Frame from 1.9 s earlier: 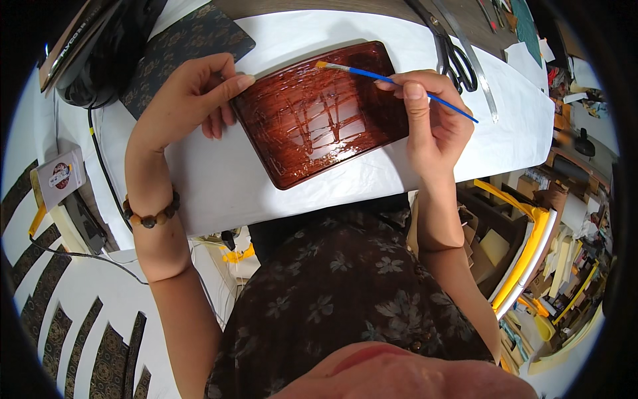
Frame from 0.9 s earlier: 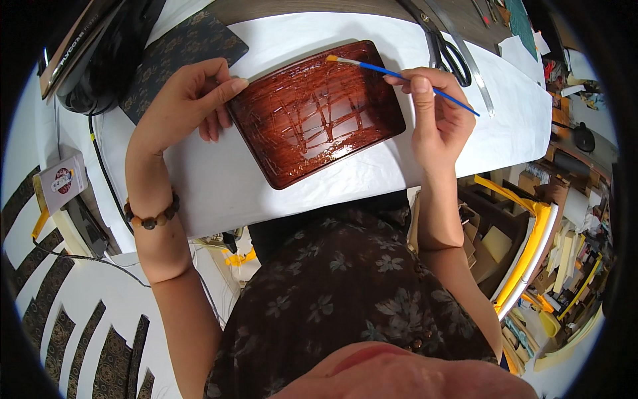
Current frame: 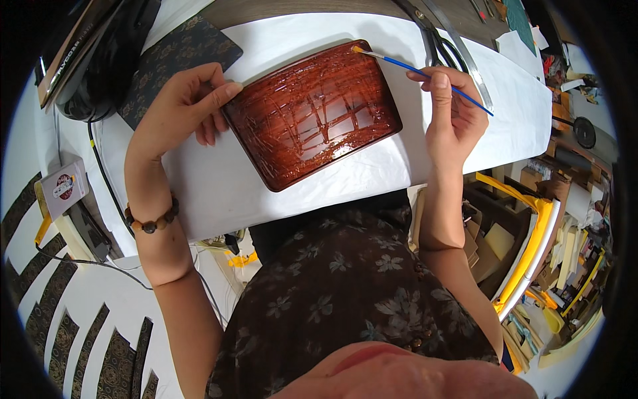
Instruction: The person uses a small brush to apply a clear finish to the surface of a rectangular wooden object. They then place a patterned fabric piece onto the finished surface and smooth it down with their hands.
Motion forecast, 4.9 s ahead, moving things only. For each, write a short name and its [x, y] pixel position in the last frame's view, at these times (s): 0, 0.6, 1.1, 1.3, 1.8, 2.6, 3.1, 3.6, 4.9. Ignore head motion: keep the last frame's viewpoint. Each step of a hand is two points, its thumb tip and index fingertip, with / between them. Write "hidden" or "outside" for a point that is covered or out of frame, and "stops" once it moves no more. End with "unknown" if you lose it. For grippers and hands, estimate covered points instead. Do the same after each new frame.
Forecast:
rectangular reddish-brown wooden tray: [311, 112] [312, 112] [319, 129] [325, 141] [309, 125] stops
small blue-handled paintbrush: [425, 75] [435, 82] [375, 34] [375, 42] [351, 38] [327, 65] [348, 70] [327, 67] [325, 68]
left hand: [237, 85]/[222, 102] [237, 85]/[223, 103] [258, 139]/[240, 158] [248, 105]/[247, 111] [246, 97]/[262, 61] [258, 110]/[269, 59] stops
right hand: [431, 73]/[423, 70] [449, 84]/[439, 78] [414, 34]/[395, 34] [416, 42]/[399, 44] [396, 37]/[371, 35] [336, 63]/[325, 63] [355, 66]/[346, 68] [332, 64]/[322, 65] [328, 67]/[318, 68]

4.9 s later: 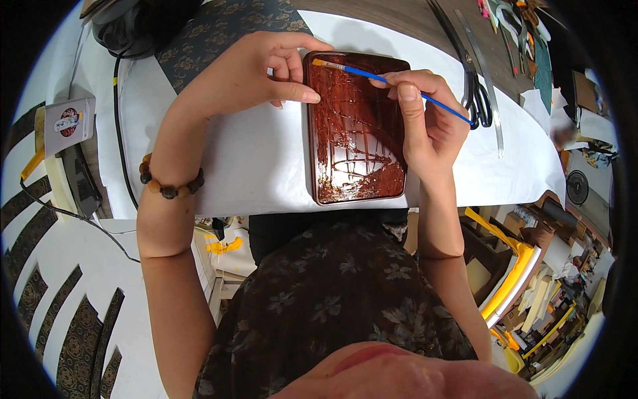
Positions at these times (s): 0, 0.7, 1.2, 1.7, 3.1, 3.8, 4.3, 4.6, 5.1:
rectangular reddish-brown wooden tray: [357, 127] [358, 127] [357, 128] [355, 128] [353, 113] [361, 112] [353, 120] stops
small blue-handled paintbrush: [395, 83] [430, 98] [431, 89] [398, 80] [391, 86] [396, 84] [404, 80] [395, 92] [385, 100]
left hand: [311, 100]/[334, 55] [308, 98]/[331, 53] [306, 98]/[329, 54] [305, 98]/[326, 56] [299, 144]/[348, 22] [304, 140]/[363, 25] [291, 140]/[355, 26] [295, 143]/[351, 22] [293, 139]/[350, 22]
right hand: [399, 83]/[388, 80] [433, 97]/[424, 94] [437, 89]/[428, 85] [401, 79]/[392, 78] [399, 86]/[387, 83] [402, 84]/[393, 84] [413, 80]/[404, 77] [399, 96]/[391, 93] [399, 90]/[391, 89]

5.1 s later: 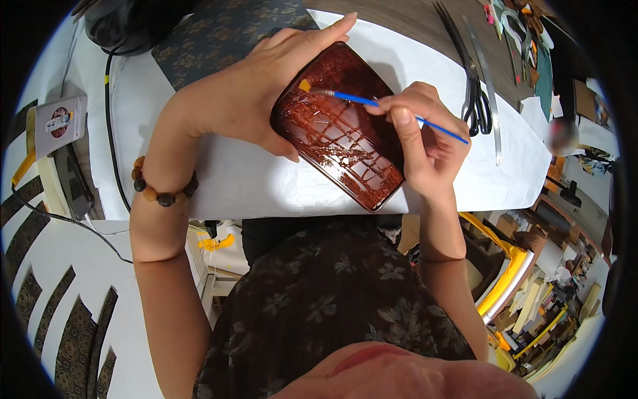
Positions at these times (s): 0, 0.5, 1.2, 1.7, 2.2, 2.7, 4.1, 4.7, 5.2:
small blue-handled paintbrush: [387, 107] [418, 87] [379, 139] [364, 140] [374, 139] [361, 134] [370, 142] [379, 132] [416, 93]
left hand: [289, 142]/[354, 23] [286, 141]/[353, 26] [284, 137]/[351, 31] [293, 144]/[347, 18] [289, 142]/[347, 19] [291, 139]/[350, 20] [294, 161]/[350, 22] [294, 160]/[350, 23] [284, 147]/[355, 33]
right hand: [402, 97]/[393, 95] [417, 94]/[406, 93] [391, 131]/[383, 133] [371, 140]/[367, 143] [376, 137]/[370, 137] [357, 134]/[353, 135] [381, 136]/[376, 137] [389, 124]/[381, 121] [416, 99]/[403, 98]

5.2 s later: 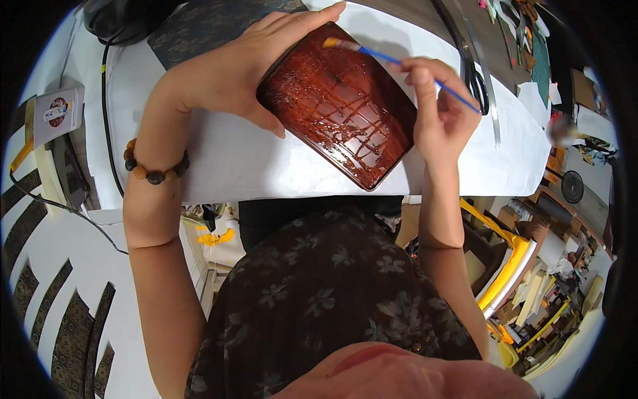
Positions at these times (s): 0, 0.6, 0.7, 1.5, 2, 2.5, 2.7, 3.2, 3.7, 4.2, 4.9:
small blue-handled paintbrush: [406, 66] [399, 84] [407, 84] [401, 111] [401, 127] [391, 126] [384, 106] [371, 119] [366, 145] [373, 147] [420, 117]
right hand: [406, 72]/[394, 71] [404, 88]/[395, 91] [407, 89]/[397, 91] [414, 104]/[404, 101] [418, 115]/[407, 114] [405, 118]/[392, 120] [397, 111]/[385, 111] [386, 118]/[378, 118] [387, 136]/[378, 135] [382, 143]/[377, 145] [427, 126]/[417, 125]

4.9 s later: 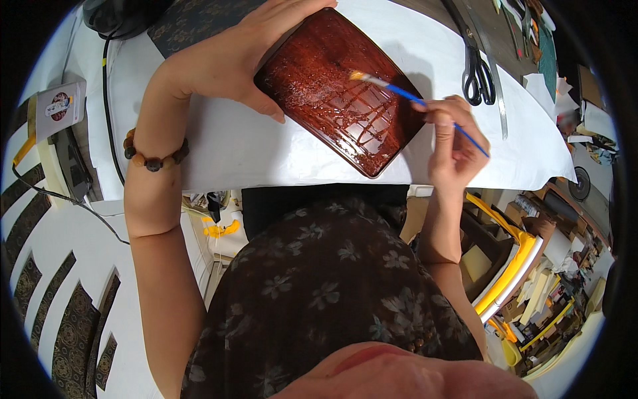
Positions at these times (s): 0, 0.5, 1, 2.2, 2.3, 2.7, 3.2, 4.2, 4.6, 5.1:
small blue-handled paintbrush: [424, 104] [397, 121] [434, 85] [421, 123] [431, 111] [437, 108] [449, 109] [423, 112] [389, 147] [429, 156]
right hand: [431, 112]/[420, 112] [415, 120]/[404, 117] [441, 93]/[426, 94] [434, 118]/[420, 115] [445, 108]/[431, 104] [448, 114]/[436, 110] [456, 119]/[441, 115] [428, 124]/[415, 121] [400, 146]/[389, 142] [429, 154]/[418, 157]

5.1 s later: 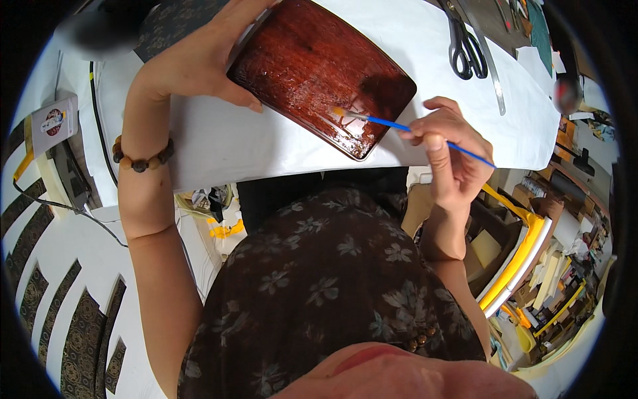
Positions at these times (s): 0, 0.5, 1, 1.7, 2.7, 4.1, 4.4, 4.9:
small blue-handled paintbrush: [417, 131] [398, 135] [428, 135] [411, 112] [442, 123] [458, 102] [457, 113] [432, 109]
right hand: [416, 129]/[405, 134] [407, 137]/[400, 142] [429, 131]/[416, 139] [414, 114]/[407, 117] [441, 113]/[433, 116] [460, 91]/[443, 91] [460, 100]/[442, 101] [439, 99]/[422, 99]

